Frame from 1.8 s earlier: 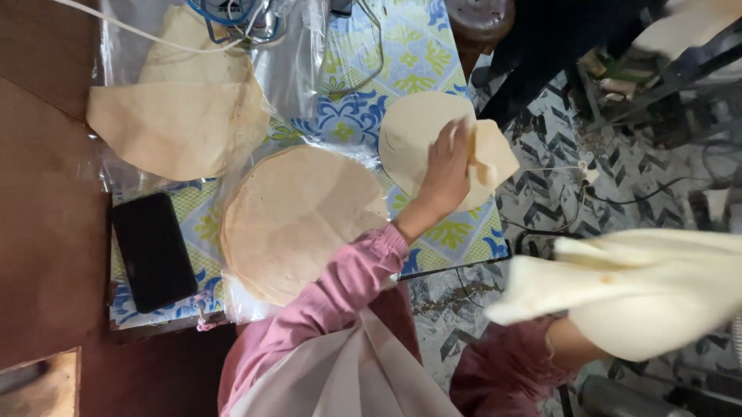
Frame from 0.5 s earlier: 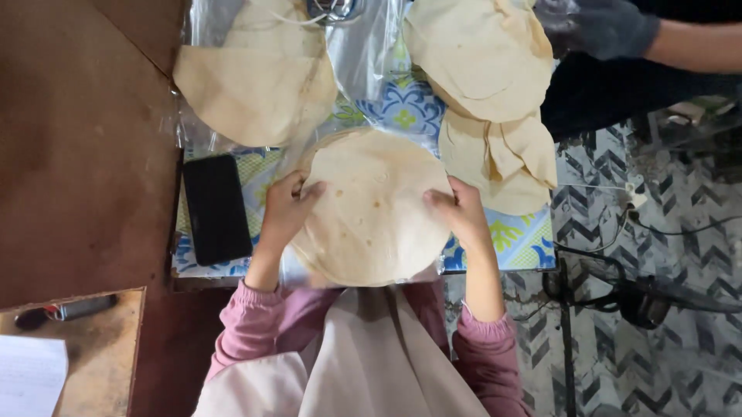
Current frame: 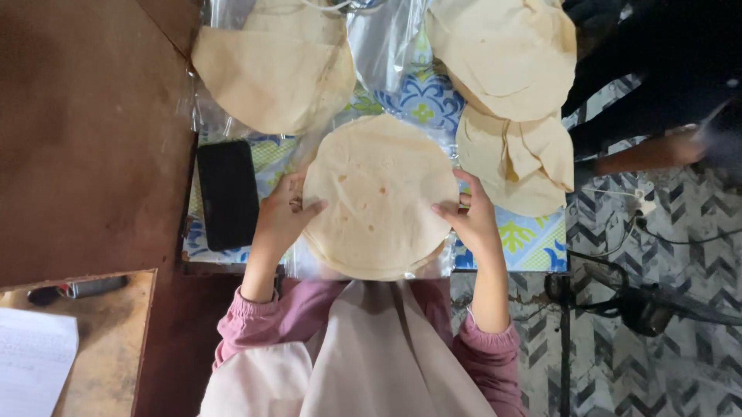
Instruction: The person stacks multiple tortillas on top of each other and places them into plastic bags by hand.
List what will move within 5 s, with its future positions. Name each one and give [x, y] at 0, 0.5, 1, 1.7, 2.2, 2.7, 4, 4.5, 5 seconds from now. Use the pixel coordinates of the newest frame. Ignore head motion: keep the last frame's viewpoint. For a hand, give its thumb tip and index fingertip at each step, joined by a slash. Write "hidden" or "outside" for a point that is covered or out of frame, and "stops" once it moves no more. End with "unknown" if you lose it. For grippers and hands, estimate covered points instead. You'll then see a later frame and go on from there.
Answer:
clear plastic sheet: hidden hidden hidden hidden [393, 89] [406, 89] [452, 305] [382, 212] [381, 200]
left hand: [323, 197]/[306, 171] [320, 205]/[300, 177] [353, 177]/[355, 150] [365, 83]/[374, 72] [413, 116]/[418, 102] [394, 87]/[396, 72] [420, 317]/[442, 259] [289, 177]/[325, 186] [323, 199]/[295, 156]
right hand: [435, 208]/[454, 173] [435, 207]/[444, 179] [402, 193]/[428, 153] [381, 204]/[407, 163] [419, 141]/[443, 104] [433, 103]/[435, 99] [483, 290]/[496, 288] [466, 174]/[470, 170] [457, 192]/[485, 146]

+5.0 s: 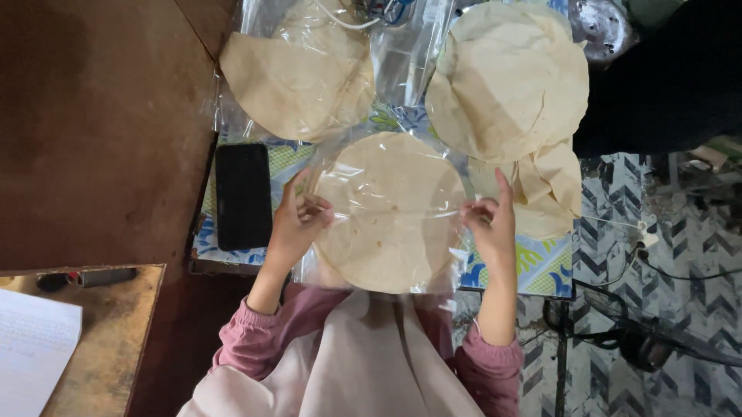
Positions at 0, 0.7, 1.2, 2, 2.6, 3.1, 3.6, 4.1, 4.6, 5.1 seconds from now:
left hand: [331, 215]/[306, 171] [341, 160]/[318, 128] [349, 128]/[331, 105] [340, 149]/[327, 134] [330, 152]/[320, 142] [312, 206]/[302, 184] [312, 245]/[307, 239] [312, 266]/[310, 249] [356, 210]/[343, 178] [393, 208]/[374, 157]
right hand: [464, 218]/[495, 175] [467, 181]/[494, 152] [468, 169]/[484, 148] [468, 168]/[467, 154] [464, 170]/[465, 151] [466, 217]/[478, 196] [459, 258]/[475, 231] [453, 268]/[472, 233] [452, 218]/[475, 186] [427, 178]/[439, 148]

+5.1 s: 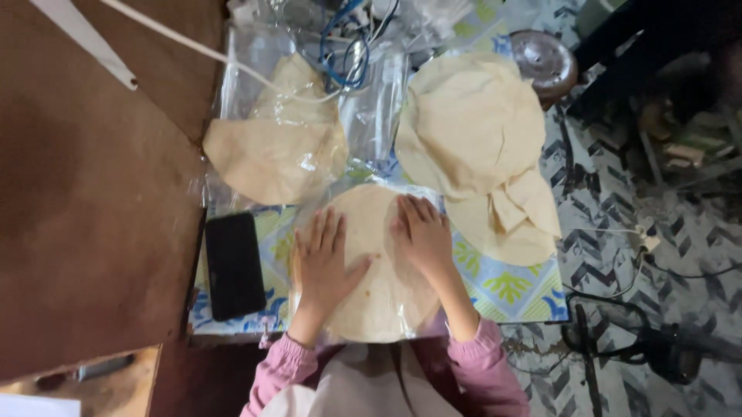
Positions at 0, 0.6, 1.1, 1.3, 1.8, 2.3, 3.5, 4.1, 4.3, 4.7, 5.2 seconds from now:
round tortilla with a frayed edge: [475, 122] [469, 132] [576, 186] [615, 240] [365, 269] [362, 273] [349, 279] stops
clear plastic sheet: [304, 141] [304, 141] [304, 141] [304, 141] [304, 141] [304, 141] [304, 141] [302, 148] [300, 158] [336, 340] [383, 288]
left hand: [369, 259]/[341, 215] [364, 254]/[338, 213] [360, 272]/[335, 232] [351, 286]/[342, 264] [280, 257]/[312, 236] [301, 246]/[323, 243] [356, 290]/[337, 249] [354, 292]/[336, 250] [348, 283]/[326, 244] [304, 283]/[297, 271] [350, 314]/[347, 280]
right hand: [397, 223]/[403, 194] [412, 156]/[413, 149] [646, 196]/[630, 188] [654, 218]/[654, 199] [461, 251]/[443, 237] [428, 261]/[425, 224] [378, 279]/[392, 242] [346, 183]/[346, 185] [341, 191]/[330, 182] [365, 372]/[370, 336] [416, 243]/[422, 236]

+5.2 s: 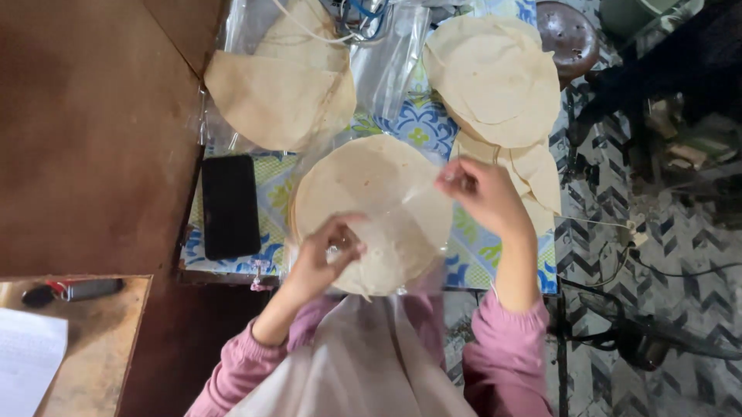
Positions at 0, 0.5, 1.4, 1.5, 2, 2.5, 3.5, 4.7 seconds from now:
clear plastic sheet: [394, 232] [368, 217] [372, 208] [372, 206] [367, 202] [362, 206] [380, 208] [380, 208]
smooth round tortilla: [494, 79] [494, 79] [494, 79] [494, 79] [494, 79] [494, 79] [494, 79] [636, 42]
left hand: [363, 250]/[363, 217] [324, 206]/[292, 176] [305, 174]/[291, 156] [304, 175]/[289, 156] [297, 181]/[288, 167] [299, 181]/[294, 171] [330, 209]/[309, 166] [331, 213]/[320, 171]
right hand: [436, 188]/[442, 183] [449, 157]/[467, 138] [451, 186]/[457, 175] [458, 189]/[461, 172] [419, 204]/[428, 178] [421, 208]/[427, 181] [433, 205]/[443, 177] [694, 69]/[672, 45]

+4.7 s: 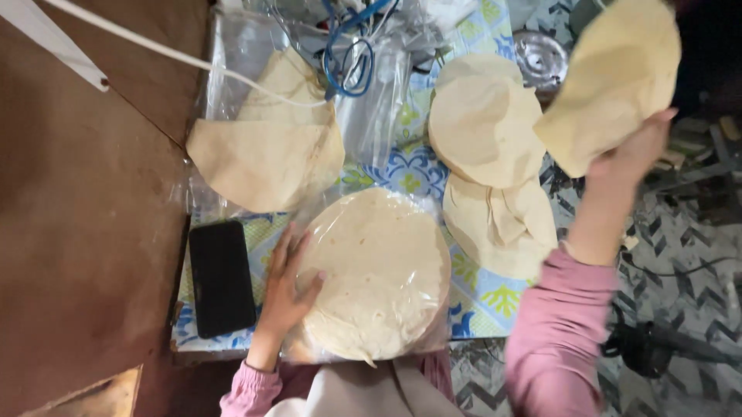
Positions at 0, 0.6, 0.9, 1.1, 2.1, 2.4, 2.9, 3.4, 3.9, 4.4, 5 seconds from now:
smooth round tortilla: [612, 83] [378, 253] [365, 271] [369, 279] stops
clear plastic sheet: hidden hidden hidden hidden hidden hidden hidden [381, 122] [385, 121] [521, 145] [396, 367]
left hand: [322, 275]/[307, 234] [322, 290]/[313, 250] [329, 289]/[311, 246] [327, 286]/[307, 242] [360, 295]/[338, 249] [290, 203]/[271, 165] [290, 219]/[281, 172] [285, 215]/[287, 176] [383, 151]/[384, 142] [316, 130]/[310, 127] [356, 369]/[383, 256]
right hand: [674, 104]/[649, 79] [465, 238]/[443, 228] [424, 279]/[438, 249] [426, 297]/[435, 258] [383, 303]/[393, 262] [382, 302]/[391, 259] [369, 176]/[366, 152] [392, 145]/[393, 144] [397, 145]/[387, 143] [613, 173]/[601, 175] [412, 388]/[388, 388]

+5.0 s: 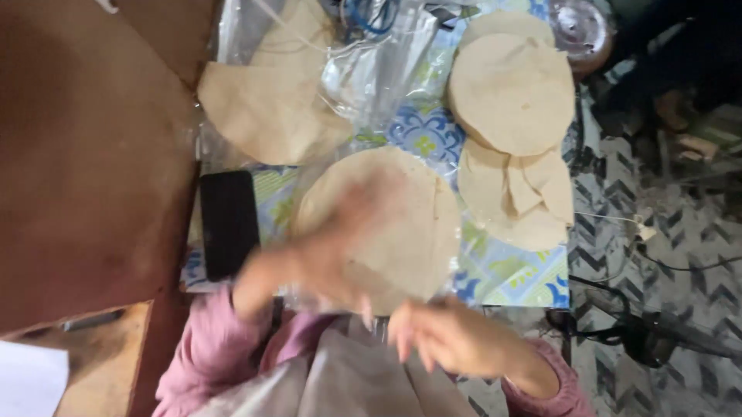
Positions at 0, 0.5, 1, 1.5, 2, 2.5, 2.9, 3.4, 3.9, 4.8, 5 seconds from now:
clear plastic sheet: [406, 319] [412, 274] [383, 233] [385, 232] [384, 227] [379, 228] [377, 232] [383, 236] stops
creased pale tortilla: [537, 183] [537, 183] [537, 183] [537, 183] [537, 183] [537, 183] [537, 183] [537, 183] [566, 181] [531, 395] [471, 376]
left hand: [368, 316]/[401, 208] [317, 287]/[320, 276] [358, 97]/[344, 78] [332, 160]/[301, 138] [313, 252]/[301, 253] [316, 285]/[308, 282] [309, 299]/[295, 289] [393, 255]/[367, 202] [390, 257]/[365, 203] outside/[477, 308] [433, 360]/[448, 334]
right hand: [421, 338]/[397, 336] [512, 208]/[498, 211] [456, 177]/[477, 152] [464, 181]/[491, 155] [462, 253]/[495, 213] [459, 277]/[485, 225] [451, 293]/[474, 240] [437, 230]/[456, 199] [578, 208]/[583, 194] [533, 360]/[520, 338] [523, 384]/[518, 361]

